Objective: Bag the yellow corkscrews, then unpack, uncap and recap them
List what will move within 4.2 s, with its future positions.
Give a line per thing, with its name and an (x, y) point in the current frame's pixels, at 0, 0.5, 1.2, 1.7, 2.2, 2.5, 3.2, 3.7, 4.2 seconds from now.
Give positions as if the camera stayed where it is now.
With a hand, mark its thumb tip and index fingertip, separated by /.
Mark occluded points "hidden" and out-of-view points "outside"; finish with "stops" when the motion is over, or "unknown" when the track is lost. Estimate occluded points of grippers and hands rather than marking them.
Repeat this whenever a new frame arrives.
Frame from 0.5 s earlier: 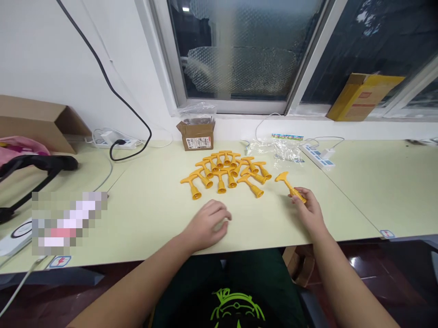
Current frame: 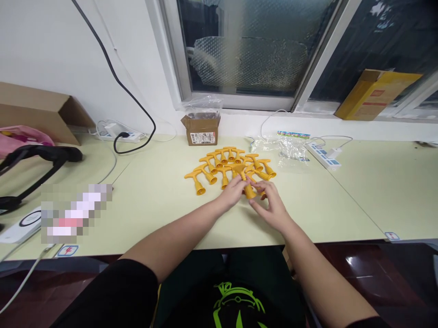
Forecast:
yellow corkscrew: (245, 180) (232, 170) stops
yellow corkscrew: (224, 178) (224, 178) (220, 174) (229, 194) (227, 184) (230, 188) (226, 189) stops
clear plastic bag with colorful header: (293, 148) (293, 148) (293, 148) (291, 150) (293, 162) (259, 173) (236, 164) (235, 169) (228, 177)
left hand: (250, 180)/(250, 183) (227, 178)/(220, 173) (221, 169)/(218, 170) (234, 197)/(235, 192) (230, 187)/(226, 184) (236, 198)/(236, 176) (218, 161)/(212, 155) (212, 159)/(208, 164) (228, 200)/(234, 165)
right hand: (253, 199)/(255, 186) (254, 188)/(258, 174) (261, 173)/(262, 166) (282, 169)/(281, 169) (314, 161)/(311, 167) (273, 169)/(272, 163) (262, 163)/(266, 163) (276, 173)/(249, 164) (256, 177)/(236, 163)

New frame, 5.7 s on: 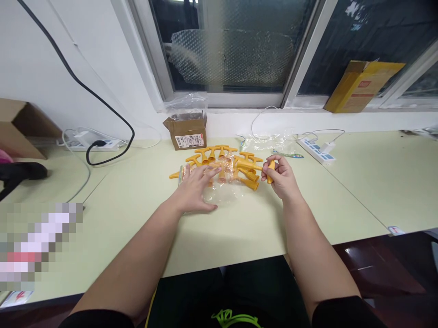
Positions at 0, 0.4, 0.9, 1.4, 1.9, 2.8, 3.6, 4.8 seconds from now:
yellow corkscrew: (264, 169) (254, 171) (223, 190) (227, 186) (224, 176) (232, 180) (232, 185) (214, 181)
clear plastic bag with colorful header: (216, 183) (218, 184) (215, 188) (216, 189) (212, 191) (223, 189) (224, 187) (215, 170)
left hand: (215, 206)/(221, 170) (219, 207)/(225, 172) (223, 202)/(230, 172) (228, 198)/(234, 172) (204, 170)/(202, 157) (219, 186)/(215, 165) (214, 173)/(211, 171) (194, 159)/(195, 162)
right hand: (263, 168)/(268, 161) (257, 167)/(264, 163) (244, 185)/(228, 177) (241, 183)/(240, 175) (259, 154)/(255, 135) (235, 177)/(239, 165) (244, 164)/(252, 172) (252, 161)/(250, 158)

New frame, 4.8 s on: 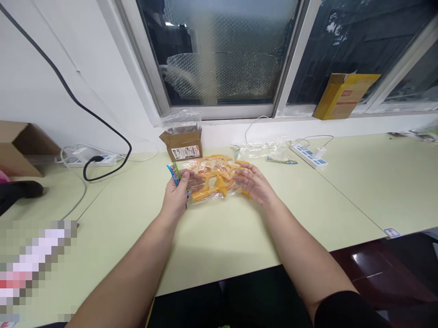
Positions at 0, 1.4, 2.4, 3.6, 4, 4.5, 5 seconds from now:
yellow corkscrew: (209, 192) (216, 225) stops
yellow corkscrew: hidden (251, 177) (234, 190) hidden hidden hidden hidden
clear plastic bag with colorful header: (209, 181) (219, 217) (208, 203) (212, 203) (209, 202) (212, 202) (217, 208)
left hand: (189, 171)/(190, 173) (212, 198)/(219, 187) (229, 202)/(237, 202) (233, 204)/(237, 203) (231, 203)/(236, 201) (231, 207)/(231, 206) (228, 206)/(233, 206)
right hand: (245, 171)/(244, 167) (250, 176)/(253, 162) (236, 191)/(240, 184) (232, 202)/(231, 193) (231, 208)/(229, 209) (247, 186)/(248, 183) (249, 192)/(244, 184)

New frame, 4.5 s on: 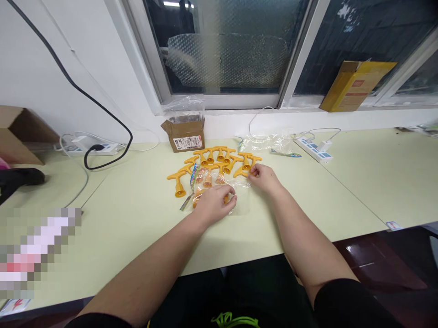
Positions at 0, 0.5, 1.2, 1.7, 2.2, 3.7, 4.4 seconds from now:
yellow corkscrew: (246, 173) (248, 178) (240, 180) (234, 183) (230, 184) hidden (211, 191)
clear plastic bag with colorful header: (216, 192) (221, 199) (205, 195) (202, 193) (204, 196) (220, 194) (215, 196)
left hand: (234, 198)/(234, 197) (231, 197)/(237, 197) (226, 189)/(232, 187) (231, 192)/(240, 192) (226, 185)/(233, 181) (240, 207)/(253, 196) (180, 183)/(174, 178)
right hand: (250, 178)/(251, 175) (252, 184)/(247, 176) (245, 179)/(244, 174) (230, 184)/(237, 178) (233, 190)/(234, 179) unknown

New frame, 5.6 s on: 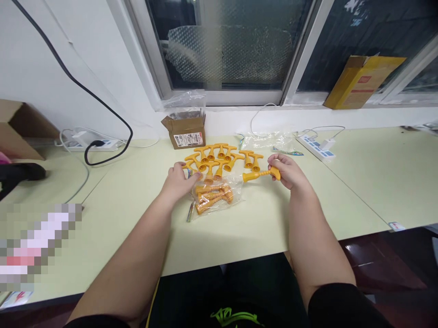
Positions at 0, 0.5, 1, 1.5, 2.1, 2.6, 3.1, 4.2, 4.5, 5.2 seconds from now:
yellow corkscrew: (261, 174) (239, 184) (243, 183) (238, 182) (235, 179) (232, 190) (227, 190) (222, 188) stops
left hand: (200, 174)/(188, 167) (209, 181)/(202, 187) (200, 177)/(197, 172) (218, 182)/(221, 183) (220, 181)/(225, 181) (222, 185)/(231, 172) (226, 197)/(235, 172) (216, 180)/(220, 177) (217, 183)/(221, 184) (215, 186)/(218, 180)
right hand: (266, 161)/(270, 161) (242, 171)/(255, 173) (247, 170)/(257, 171) (246, 180)/(249, 170) (238, 171)/(247, 169) (237, 186)/(241, 180) (238, 195)/(229, 178) (231, 189)/(233, 181) (234, 181)/(237, 183) (259, 176)/(263, 170)

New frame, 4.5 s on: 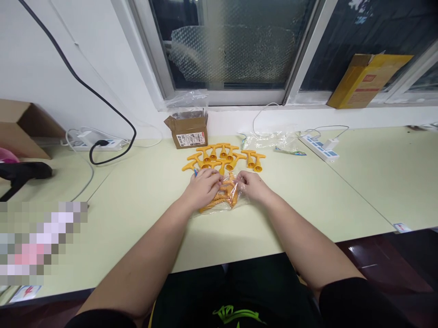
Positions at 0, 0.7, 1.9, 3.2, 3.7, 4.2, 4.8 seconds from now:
yellow corkscrew: (214, 203) (214, 208) (227, 220) (228, 225) (228, 225) hidden hidden
yellow corkscrew: hidden (218, 201) (221, 212) (222, 217) (222, 218) hidden hidden
yellow corkscrew: (227, 188) (226, 189) (226, 197) (227, 203) (227, 204) hidden hidden
yellow corkscrew: (257, 162) (262, 169) (253, 163) (238, 176) (239, 177) (259, 153) (236, 152)
clear plastic bag with colorful header: (219, 193) (218, 198) (221, 210) (222, 216) (222, 215) (230, 178) (226, 180)
left hand: (220, 182)/(223, 183) (217, 186)/(221, 180) (224, 187)/(215, 183) (229, 180)/(229, 179) (228, 173)/(220, 179) (225, 145)/(220, 152) (226, 144)/(223, 150)
right hand: (236, 181)/(239, 183) (262, 176)/(265, 170) (260, 156)/(267, 152) (242, 171)/(251, 167) (244, 173)/(252, 167) (258, 156)/(265, 143) (237, 159)/(244, 153)

